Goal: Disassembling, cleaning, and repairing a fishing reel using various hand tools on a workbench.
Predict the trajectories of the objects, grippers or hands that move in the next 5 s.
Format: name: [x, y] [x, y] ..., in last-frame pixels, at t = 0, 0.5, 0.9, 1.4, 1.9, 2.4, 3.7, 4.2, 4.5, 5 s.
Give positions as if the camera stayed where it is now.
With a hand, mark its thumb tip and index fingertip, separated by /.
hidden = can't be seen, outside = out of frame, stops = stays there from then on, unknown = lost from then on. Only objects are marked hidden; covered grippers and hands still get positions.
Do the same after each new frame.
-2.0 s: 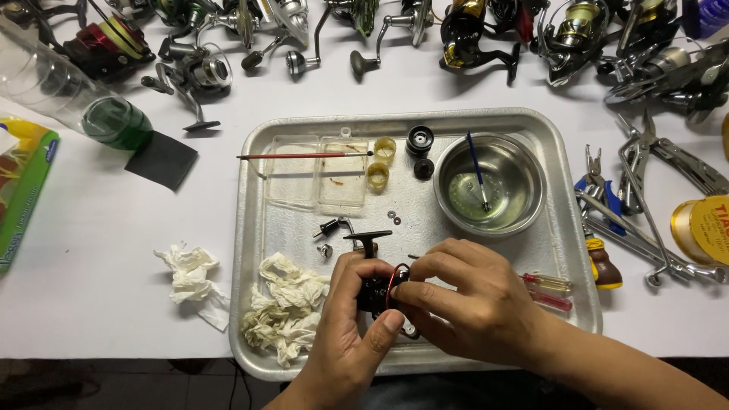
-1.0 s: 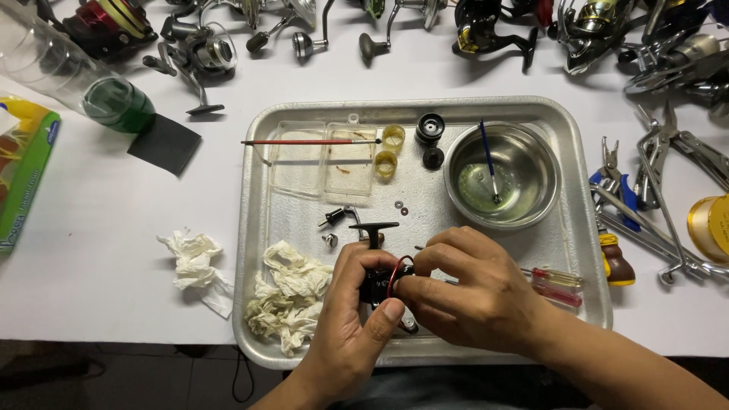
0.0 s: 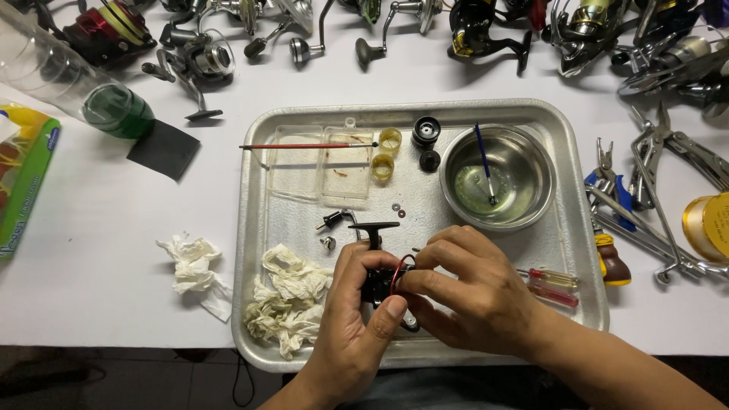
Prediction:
black fishing reel body: [375, 278] [374, 279] [374, 280] [373, 281] [369, 275] [361, 271] [316, 267] [356, 277] [362, 279] [356, 284]
black rotor with red bail wire: [402, 281] [403, 281] [401, 283] [400, 283] [393, 288] [385, 290] [341, 282] [381, 296] [389, 293] [403, 286]
left hand: [399, 298]/[400, 269] [400, 299]/[401, 270] [398, 298]/[399, 272] [395, 298]/[399, 272] [375, 293]/[391, 262] [363, 287]/[383, 258] [321, 291]/[332, 253] [365, 303]/[365, 270] [364, 300]/[368, 272] [347, 293]/[348, 271]
right hand: [400, 289]/[402, 282] [400, 292]/[405, 282] [398, 294]/[399, 284] [398, 296]/[403, 282] [398, 288]/[403, 282] [409, 297]/[418, 285] [417, 288]/[427, 289] [377, 357]/[370, 258] [382, 331]/[375, 251] [400, 324]/[390, 243]

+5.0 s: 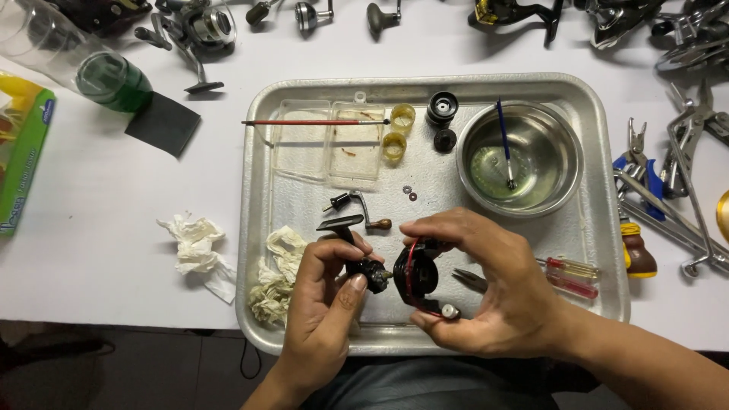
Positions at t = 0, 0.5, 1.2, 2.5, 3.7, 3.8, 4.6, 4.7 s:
black fishing reel body: [367, 270] [332, 263] [323, 273] [416, 292] [424, 278] stops
black rotor with red bail wire: [418, 274] [431, 238] [386, 267] [395, 253] stops
left hand: [357, 279]/[359, 256] [327, 278]/[319, 248] [313, 287]/[297, 248] [403, 283]/[407, 265] [416, 288]/[407, 266] [423, 295]/[411, 266] stops
right hand: [413, 315]/[406, 228] [424, 271]/[433, 189] [381, 300]/[375, 241] [451, 271]/[435, 259] [470, 272]/[467, 258] [468, 277]/[467, 259] [462, 282]/[473, 263] [462, 283]/[474, 266]

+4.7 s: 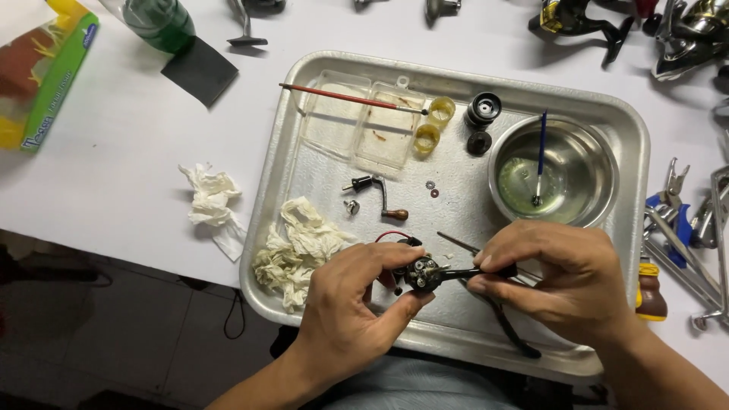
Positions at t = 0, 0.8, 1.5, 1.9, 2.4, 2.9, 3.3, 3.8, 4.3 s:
black fishing reel body: [429, 273] [424, 270] [424, 272] [426, 273] [428, 277] [440, 282] [451, 296] [458, 300] [458, 299]
left hand: [427, 293]/[421, 256] [422, 287]/[417, 249] [425, 289]/[413, 256] [424, 289]/[410, 264] [416, 285]/[414, 251] [438, 299]/[429, 250] [444, 308]/[450, 269] [451, 315]/[458, 270] [452, 314]/[458, 272]
right hand: [469, 287]/[486, 273] [465, 291]/[489, 289] [464, 298]/[490, 295] [462, 300]/[490, 298] [462, 352]/[480, 323] [482, 372]/[498, 335] [495, 285]/[486, 279] [469, 299]/[472, 289] [471, 298]/[475, 292]

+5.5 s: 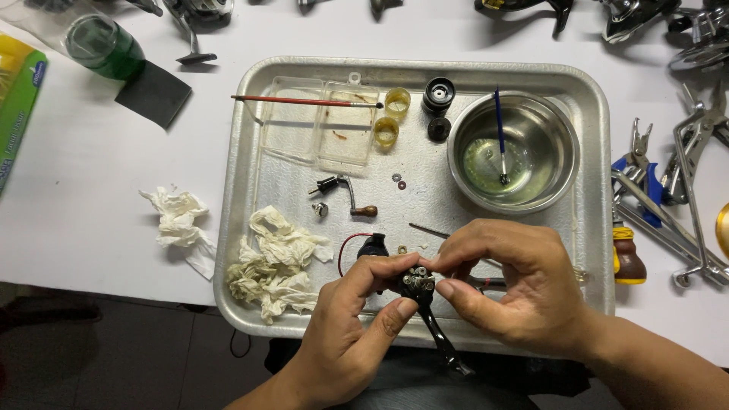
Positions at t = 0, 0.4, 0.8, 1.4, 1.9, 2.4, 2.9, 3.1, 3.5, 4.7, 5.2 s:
black fishing reel body: [419, 288] [417, 290] [411, 289] [403, 275] [407, 271] [410, 279] [414, 281] [414, 282] [413, 284] [413, 279] [410, 273]
left hand: [411, 305]/[415, 259] [412, 304]/[417, 262] [409, 303]/[411, 260] [394, 291]/[387, 254] [392, 286]/[388, 255] [396, 276]/[390, 267] [400, 275]/[392, 271] [399, 275]/[395, 272] [396, 275]/[394, 276] [394, 274]/[393, 267] [398, 281]/[390, 259]
right hand: [436, 282]/[430, 267] [441, 285]/[430, 271] [431, 292]/[422, 270] [480, 354]/[392, 244] [436, 379]/[402, 242] [426, 377]/[395, 252] [428, 381]/[397, 255] [431, 381]/[397, 257] [433, 382]/[396, 258] [427, 374]/[399, 253] [447, 374]/[400, 235]

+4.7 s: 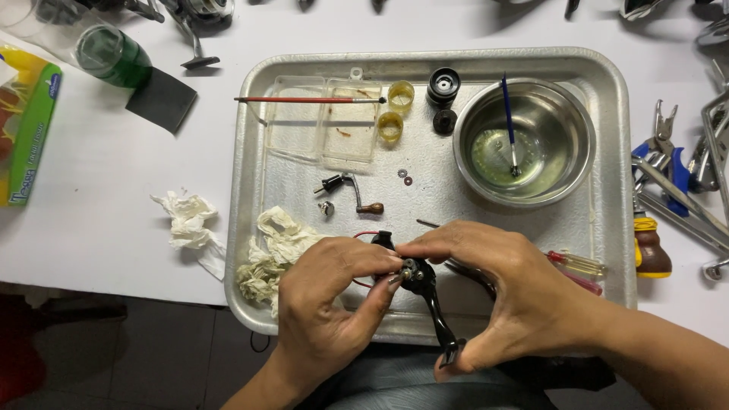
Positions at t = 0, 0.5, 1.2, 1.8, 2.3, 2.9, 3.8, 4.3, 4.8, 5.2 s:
black fishing reel body: [418, 278] [415, 272] [415, 272] [424, 265] [421, 261] [430, 259] [444, 271] [359, 245] [339, 163] [363, 149]
left hand: [398, 274]/[397, 266] [403, 281]/[394, 258] [403, 279]/[395, 256] [417, 288]/[396, 239] [412, 280]/[392, 232] [412, 280]/[413, 238] [418, 275]/[441, 245] [326, 235]/[367, 230] [309, 156]/[328, 151] [341, 142]/[361, 134]
right hand: [435, 375]/[404, 252] [453, 376]/[405, 234] [448, 377]/[408, 236] [429, 364]/[426, 227] [429, 332]/[435, 241] [508, 260]/[439, 248] [515, 197]/[451, 236] [556, 191]/[482, 184] [547, 222]/[548, 204] [534, 242]/[530, 230]

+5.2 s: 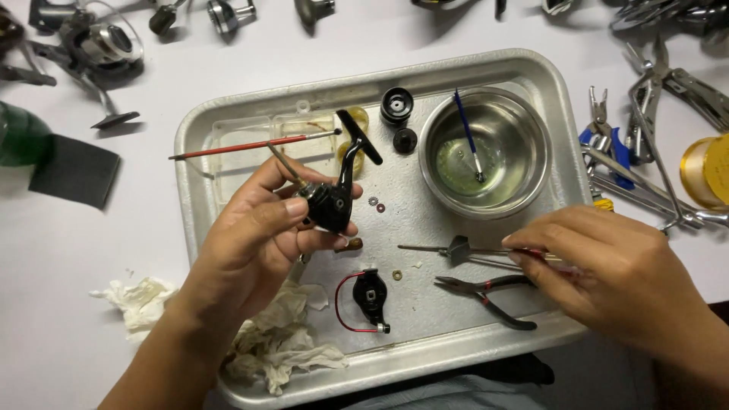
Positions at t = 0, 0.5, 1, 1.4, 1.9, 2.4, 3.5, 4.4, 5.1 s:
black fishing reel body: [330, 205] [338, 223] [344, 228] [344, 227] [339, 226] [344, 234] [357, 259] [348, 267] [354, 265]
small dark sandpaper scrap: [457, 249] [461, 252] [535, 204] [520, 200] stops
yellow-handled screwdriver: [530, 253] [530, 253] [530, 253] [530, 253] [530, 253] [530, 253] [538, 246] [584, 280] [549, 302]
left hand: [306, 206]/[324, 186] [316, 231]/[332, 205] [324, 230]/[337, 211] [336, 252]/[334, 214] [333, 250]/[330, 211] [336, 256]/[333, 220] [343, 288]/[346, 240] [324, 288]/[352, 243] [344, 301]/[343, 250]
right hand: [518, 257]/[512, 246] [473, 260]/[465, 257] [541, 202]/[540, 196] [494, 283]/[496, 275] [421, 265]/[434, 272] [653, 341]/[650, 336] [541, 262]/[538, 245] [617, 289]/[587, 276] [592, 322]/[556, 293]

